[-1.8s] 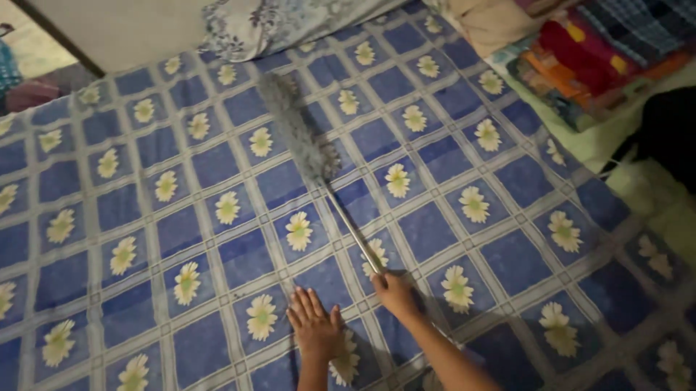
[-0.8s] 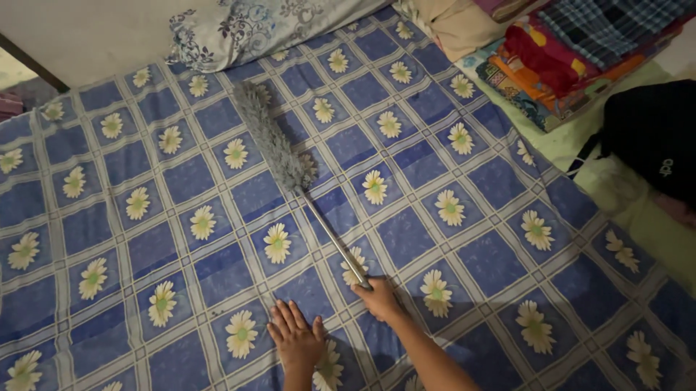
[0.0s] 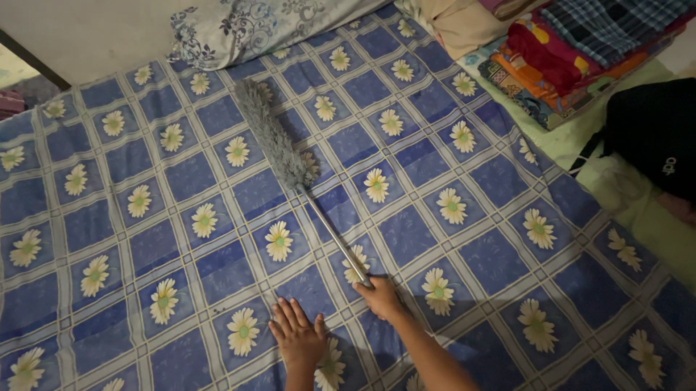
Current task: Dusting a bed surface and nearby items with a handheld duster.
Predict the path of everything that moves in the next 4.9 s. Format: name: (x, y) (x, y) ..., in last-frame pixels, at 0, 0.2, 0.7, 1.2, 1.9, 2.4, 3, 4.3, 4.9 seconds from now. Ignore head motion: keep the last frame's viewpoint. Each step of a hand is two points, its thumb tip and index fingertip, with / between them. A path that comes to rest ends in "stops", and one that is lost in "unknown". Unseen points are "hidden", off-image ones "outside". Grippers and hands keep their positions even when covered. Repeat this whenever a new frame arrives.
gray fluffy duster with metal handle: (299, 181) (300, 181) (301, 180) (299, 181) (301, 178) (301, 177) (388, 108) (380, 140) (296, 149)
right hand: (354, 284)/(363, 295) (354, 283)/(362, 294) (354, 283)/(362, 293) (355, 281)/(361, 292) (355, 281)/(361, 291) (356, 281)/(361, 291) (395, 226)/(395, 231) (375, 242)/(372, 262) (374, 261)/(381, 282)

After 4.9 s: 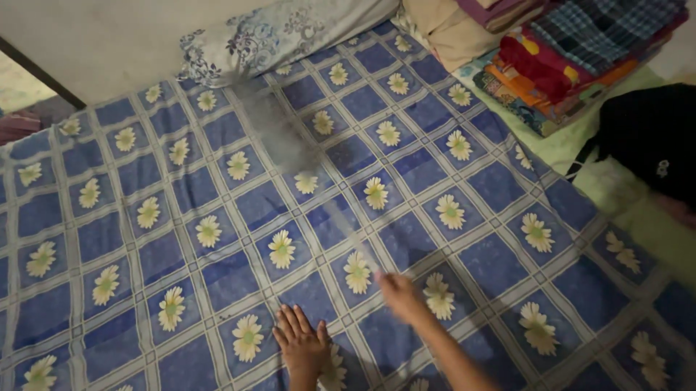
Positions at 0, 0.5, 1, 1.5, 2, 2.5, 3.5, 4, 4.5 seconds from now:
gray fluffy duster with metal handle: (302, 165) (267, 230) (346, 134) (194, 298) (328, 135) (223, 250) (142, 316) (380, 143) (179, 302)
right hand: (380, 276)/(388, 297) (346, 322)/(352, 331) (386, 251)/(388, 271) (312, 350)/(322, 348) (372, 252)/(375, 259) (324, 325)/(331, 327) (289, 351)/(295, 349) (397, 229)/(391, 247) (317, 343)/(328, 346)

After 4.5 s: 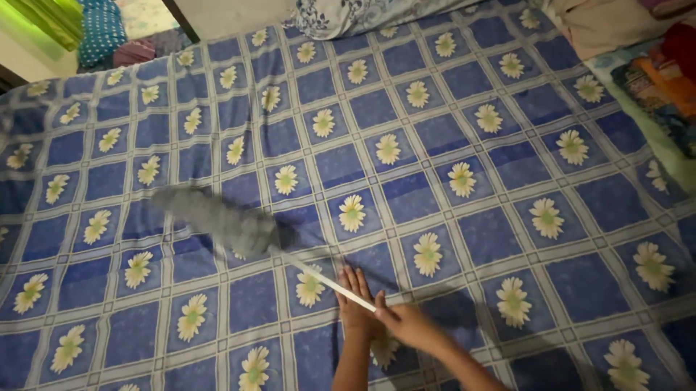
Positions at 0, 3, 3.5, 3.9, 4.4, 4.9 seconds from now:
gray fluffy duster with metal handle: (262, 239) hidden hidden (415, 169) (460, 161) (488, 136)

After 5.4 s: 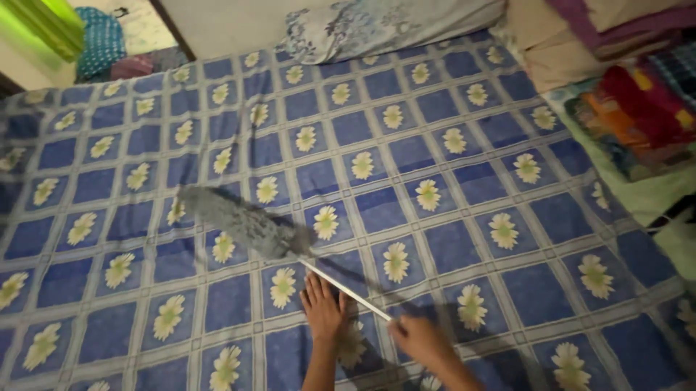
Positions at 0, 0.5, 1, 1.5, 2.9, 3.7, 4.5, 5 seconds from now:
gray fluffy duster with metal handle: (281, 245) (317, 117) (212, 265) (265, 251) (466, 146) (475, 152) (396, 164) (331, 164)
left hand: (343, 289)/(319, 272) (355, 305)/(334, 279) (333, 307)/(329, 301) (299, 290)/(278, 278) (361, 295)/(343, 272) (361, 295)/(343, 272) (371, 291)/(351, 263) (373, 295)/(353, 264)
right hand: (391, 321)/(404, 330) (373, 218)/(380, 235) (351, 273)/(365, 270) (383, 295)/(396, 298) (459, 243)/(458, 266) (456, 250)/(452, 271) (423, 262)/(423, 273) (374, 279)/(374, 298)

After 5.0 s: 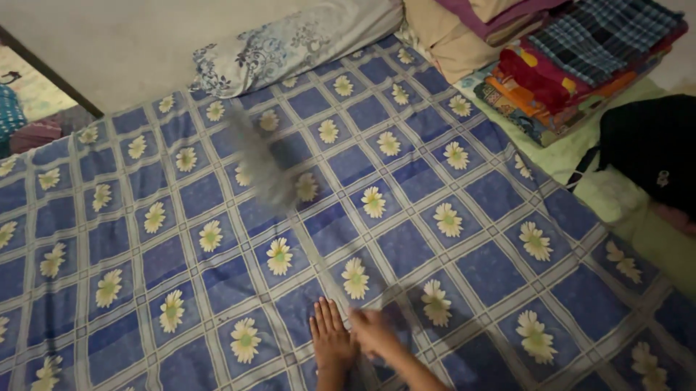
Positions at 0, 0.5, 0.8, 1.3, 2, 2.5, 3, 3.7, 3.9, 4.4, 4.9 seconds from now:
gray fluffy duster with metal handle: (282, 202) (397, 168) (308, 182) (337, 183) (280, 227) (372, 167) (330, 200) (265, 239) (257, 240) (254, 244) (282, 225)
right hand: (353, 308)/(357, 328) (412, 273)/(414, 291) (360, 294)/(365, 314) (396, 271)/(408, 292) (368, 307)/(372, 313) (391, 282)/(392, 304) (398, 300)/(403, 313) (354, 319)/(367, 322) (351, 326)/(366, 328) (351, 327)/(366, 330) (366, 313)/(375, 322)

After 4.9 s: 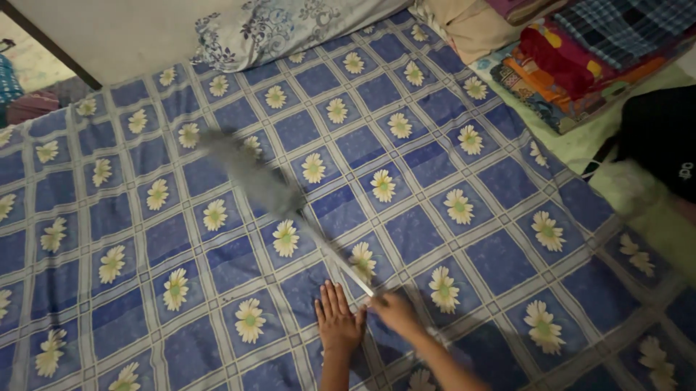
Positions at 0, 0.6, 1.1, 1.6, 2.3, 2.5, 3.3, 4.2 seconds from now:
gray fluffy duster with metal handle: (287, 206) (371, 141) (284, 196) (339, 150) (401, 143) (349, 153) (409, 142) (232, 237)
right hand: (370, 297)/(378, 307) (407, 256)/(408, 268) (376, 267)/(385, 270) (392, 255)/(395, 267) (418, 235)/(422, 262) (391, 250)/(394, 265) (428, 241)/(431, 263) (338, 293)/(349, 297)

